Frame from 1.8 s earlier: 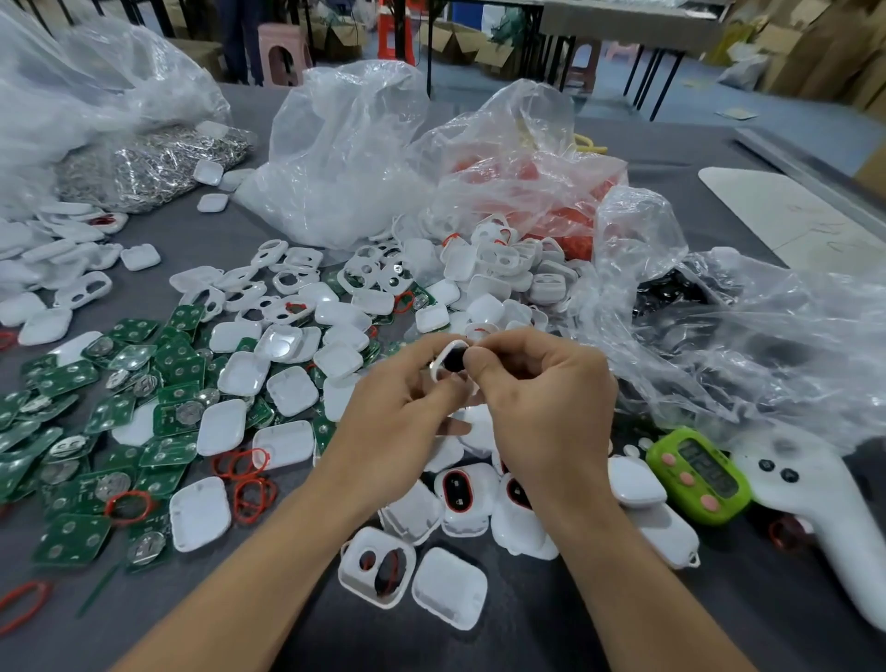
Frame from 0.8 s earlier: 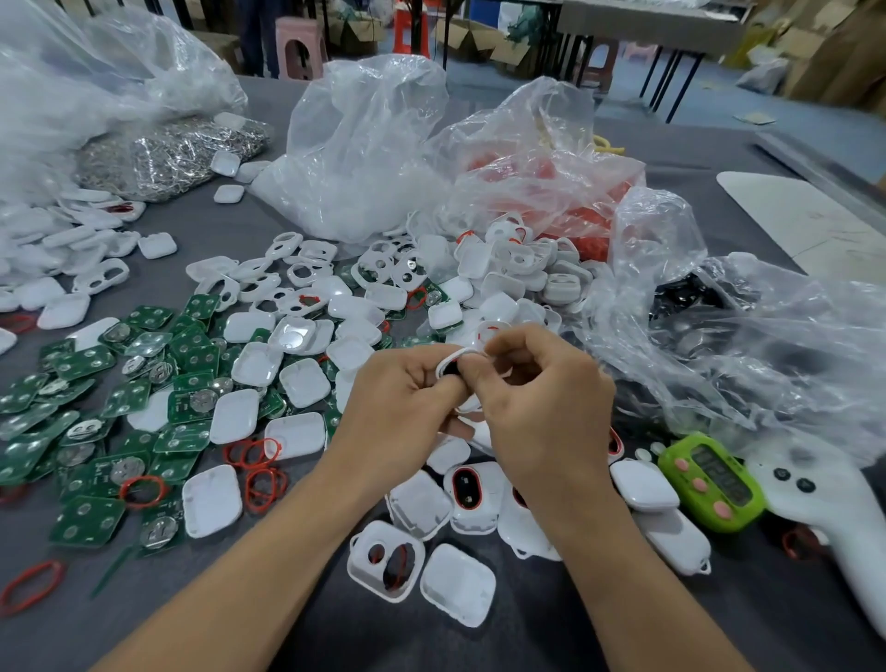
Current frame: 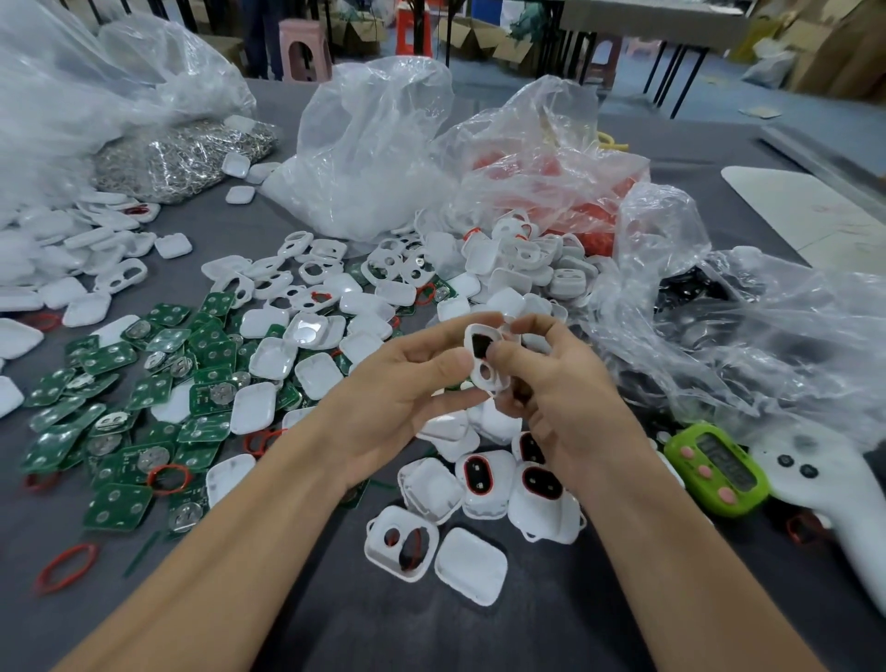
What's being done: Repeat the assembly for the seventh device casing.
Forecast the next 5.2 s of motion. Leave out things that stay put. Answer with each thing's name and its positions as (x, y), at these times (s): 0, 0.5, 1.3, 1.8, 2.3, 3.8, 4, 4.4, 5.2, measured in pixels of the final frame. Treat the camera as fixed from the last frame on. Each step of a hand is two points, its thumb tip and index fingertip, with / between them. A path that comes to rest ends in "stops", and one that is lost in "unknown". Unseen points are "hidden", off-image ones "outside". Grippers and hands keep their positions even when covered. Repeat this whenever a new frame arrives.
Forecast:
white front casing shell: (485, 358) (450, 338) (432, 332) (454, 348) (457, 352) (459, 340) (405, 304) (328, 270) (361, 288)
black oval insert: (480, 345) (442, 327) (425, 323) (447, 344) (450, 347) (450, 331) (397, 297) (319, 264) (350, 281)
small white round button: hidden hidden hidden hidden hidden (465, 351) (412, 313) (335, 278) (370, 296)
translucent silicone pad: hidden hidden hidden hidden hidden hidden hidden (425, 337) (445, 293)
left hand: (473, 352)/(499, 320) (442, 340)/(462, 304) (425, 347)/(441, 296) (461, 385)/(464, 317) (456, 381)/(463, 320) (450, 364)/(463, 303) (399, 324)/(416, 272) (307, 279)/(342, 244) (354, 308)/(358, 256)
right hand: (475, 346)/(499, 330) (483, 318)/(493, 328) (478, 334)/(466, 345) (465, 342)/(466, 345) (473, 340)/(471, 350) (524, 306)/(520, 321) (502, 347)/(494, 345) (459, 351)/(446, 337) (454, 307)/(453, 310)

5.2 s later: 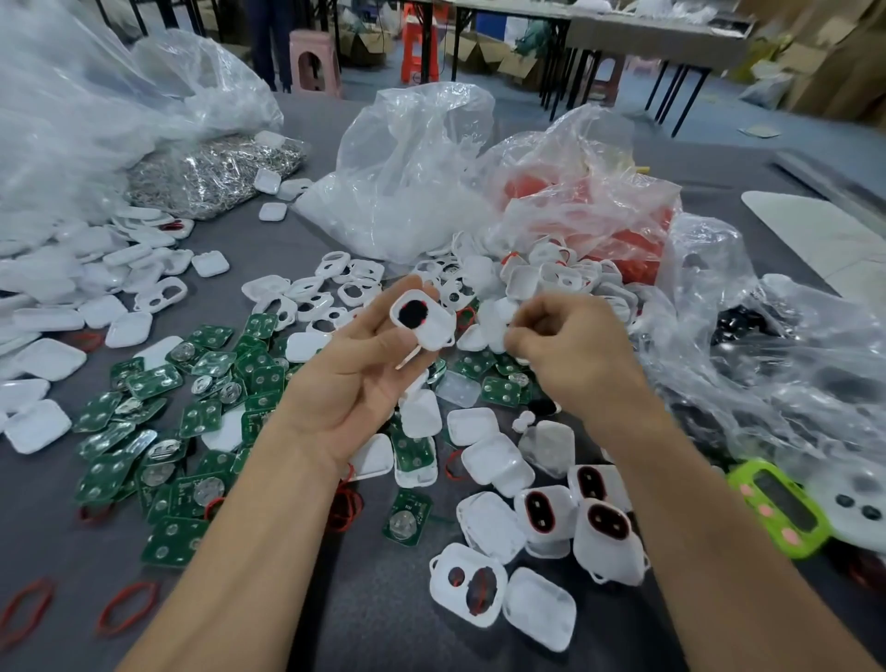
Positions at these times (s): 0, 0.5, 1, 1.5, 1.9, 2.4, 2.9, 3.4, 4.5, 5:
white front casing shell: (424, 320) (478, 357) (482, 360) (477, 357) (480, 358) (483, 367) (493, 373) (473, 342) (485, 356) (485, 359)
black oval insert: (413, 313) (468, 355) (472, 353) (473, 357) (478, 358) (481, 366) (487, 368) (465, 332) (479, 345) (479, 347)
translucent silicone pad: (497, 323) (480, 354) (482, 360) (477, 354) (480, 356) (483, 364) (492, 372) (472, 342) (483, 356) (483, 359)
green circuit board: (512, 387) (512, 387) (512, 387) (512, 387) (512, 387) (512, 387) hidden hidden (551, 384) (542, 399)
left hand: (416, 340)/(422, 289) (470, 389)/(487, 327) (472, 383)/(492, 324) (477, 398)/(492, 330) (482, 399)/(496, 334) (487, 406)/(503, 342) (489, 394)/(507, 339) (473, 348)/(490, 304) (476, 365)/(500, 320) (473, 362)/(501, 322)
right hand: (507, 337)/(510, 342) (501, 366)/(506, 369) (514, 350)/(519, 354) (484, 371)/(486, 376) (492, 376)/(490, 387) (492, 387)/(490, 397) (516, 369)/(482, 356) (502, 386)/(501, 365) (559, 371)/(532, 362) (531, 388)/(529, 375)

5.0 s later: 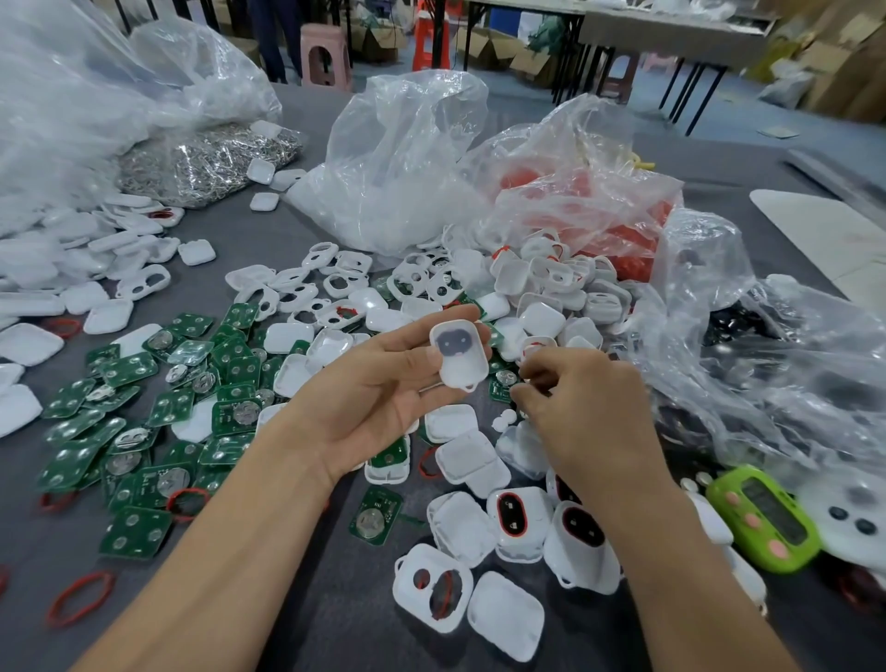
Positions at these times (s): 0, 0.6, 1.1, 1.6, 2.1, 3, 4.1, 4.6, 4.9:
white front casing shell: (460, 353) (459, 351) (462, 359) (474, 385) (479, 393) (480, 387) (473, 381) (472, 394) (475, 400)
black oval insert: (454, 341) (453, 339) (458, 345) (469, 366) hidden hidden hidden hidden hidden
translucent silicone pad: (460, 353) (459, 351) (462, 359) (469, 376) hidden hidden hidden hidden hidden
green circuit board: (521, 397) (509, 415) (542, 392) (491, 385) (483, 389) (480, 385) (474, 376) (472, 387) (476, 394)
left hand: (447, 357)/(479, 315) (447, 351)/(479, 316) (447, 362)/(480, 321) (469, 376)/(507, 344) (470, 386)/(509, 360) (477, 379)/(508, 355) (473, 382)/(502, 346) (479, 404)/(509, 363) (481, 410)/(518, 367)
right hand: (512, 385)/(511, 372) (524, 406)/(500, 395) (546, 394)/(530, 372) (503, 374)/(511, 363) (500, 368)/(494, 363) (490, 362)/(495, 351) (487, 365)/(481, 357) (480, 371)/(468, 366) (484, 374)/(474, 351)

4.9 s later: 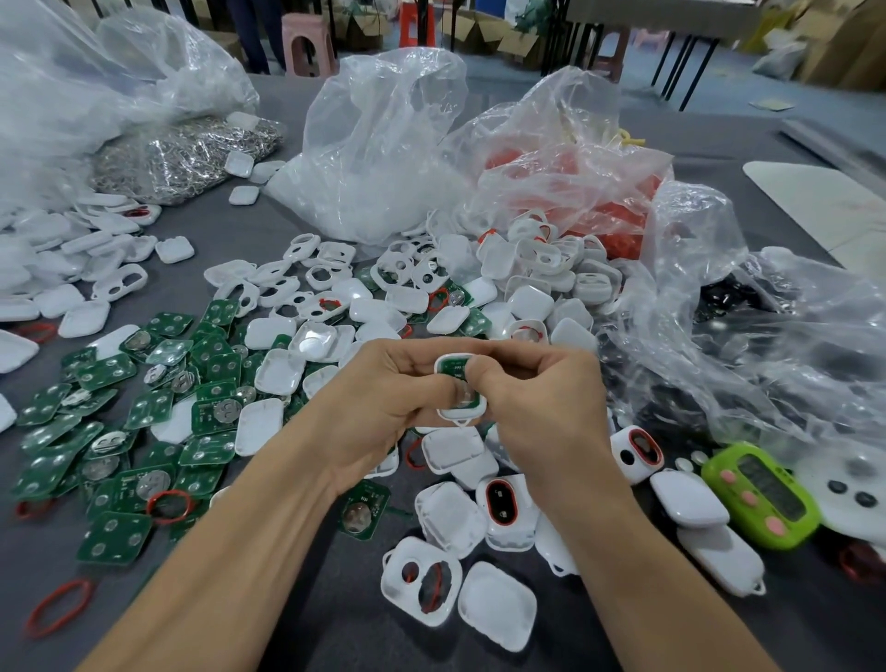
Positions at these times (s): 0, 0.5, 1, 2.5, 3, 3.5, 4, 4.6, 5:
white front casing shell: (460, 388) (461, 383) (458, 382) (448, 372) (445, 375) (443, 367) (449, 368) (443, 363) (444, 361)
green circuit board: (460, 381) (460, 381) (457, 380) (446, 371) (448, 373) (446, 367) (450, 367) (443, 360) (444, 358)
white back cover: (573, 337) (573, 337) (573, 337) (573, 337) (570, 340) (506, 347) (495, 359) (497, 386) (517, 386)
left hand: (467, 398)/(503, 352) (454, 378)/(494, 349) (445, 378)/(486, 351) (447, 365)/(473, 345) (450, 366)/(469, 348) (447, 360)/(462, 334) (443, 356)/(469, 340) (427, 341)/(463, 336) (413, 325)/(455, 329)
right hand: (468, 361)/(457, 338) (467, 351)/(455, 348) (457, 357)/(448, 351) (463, 363)/(457, 332) (569, 343)/(577, 322) (497, 394)/(493, 334) (509, 380)/(487, 329) (466, 377)/(516, 374) (534, 405)/(490, 367)

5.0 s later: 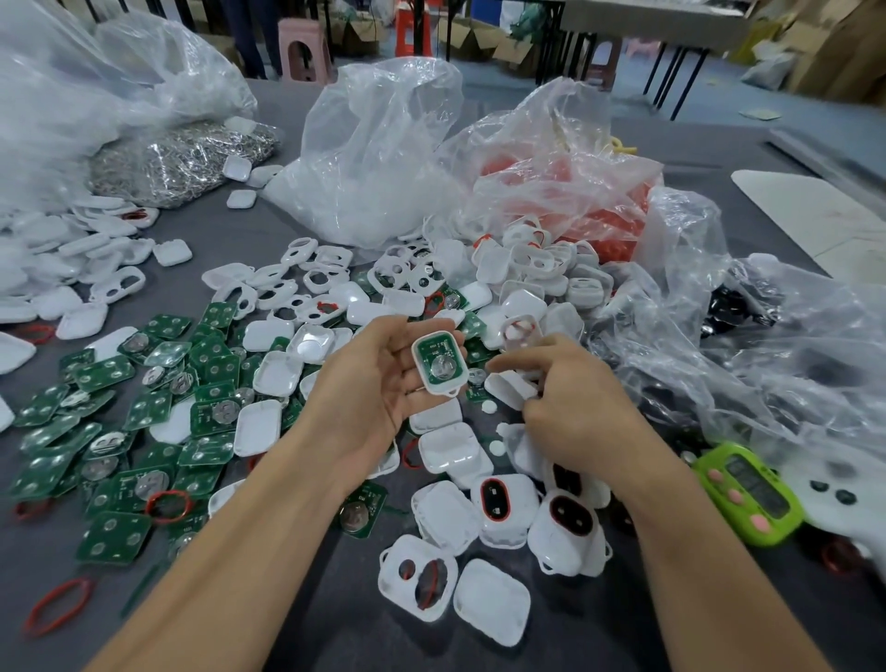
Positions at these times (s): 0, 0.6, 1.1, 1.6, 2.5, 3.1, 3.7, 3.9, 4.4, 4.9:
silver coin battery: (476, 376) (476, 376) (476, 376) (461, 375) stops
left hand: (409, 328)/(451, 332) (430, 357)/(446, 335) (419, 334)/(450, 337) (422, 347)/(466, 338) (427, 346)/(469, 343) (425, 348)/(468, 344) (426, 348)/(467, 341) (426, 349)/(464, 341) (429, 355)/(468, 345) (426, 345)/(467, 342)
right hand: (528, 407)/(485, 370) (494, 378)/(510, 358) (492, 366)/(498, 365) (453, 378)/(460, 357) (456, 382)/(456, 364) (451, 386)/(455, 369) (453, 376)/(457, 355) (461, 371)/(466, 352) (454, 384)/(459, 370) (451, 387)/(456, 374)

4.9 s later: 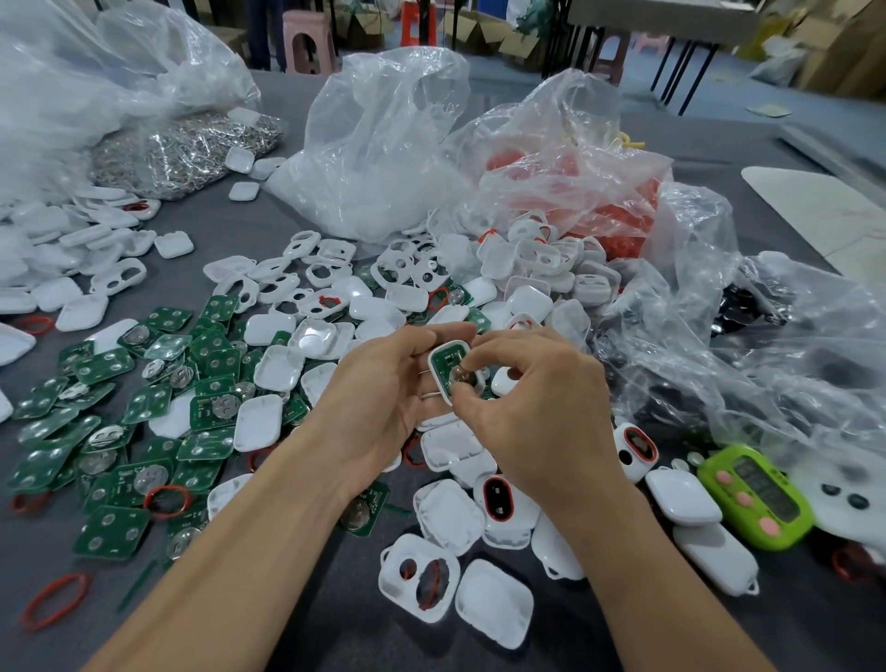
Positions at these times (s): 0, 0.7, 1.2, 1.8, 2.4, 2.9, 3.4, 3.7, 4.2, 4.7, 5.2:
white front casing shell: (450, 370) (451, 371) (452, 371) (451, 368) (461, 370) (459, 364) (461, 372) (460, 372) (469, 370) (468, 360) (472, 373)
white back cover: (504, 381) (504, 381) (504, 381) (504, 381) (504, 381) (514, 383) (469, 358) (468, 357) (472, 359) (469, 352) (470, 359)
left hand: (429, 341)/(471, 338) (430, 343)/(473, 340) (439, 377)/(478, 343) (444, 401)/(477, 339) (459, 388)/(484, 337) (450, 385)/(471, 323) (465, 406)/(470, 322) (461, 400)/(469, 322) (465, 370)/(475, 329) (453, 362)/(478, 352) (463, 341)/(466, 312)
right hand: (454, 383)/(460, 371) (456, 383)/(461, 364) (455, 380)/(458, 367) (458, 381)/(457, 364) (504, 343)/(496, 333) (504, 399)/(511, 366) (462, 396)/(481, 355) (458, 392)/(482, 354) (460, 392)/(478, 359) (468, 375)/(480, 360) (476, 352)/(471, 337)

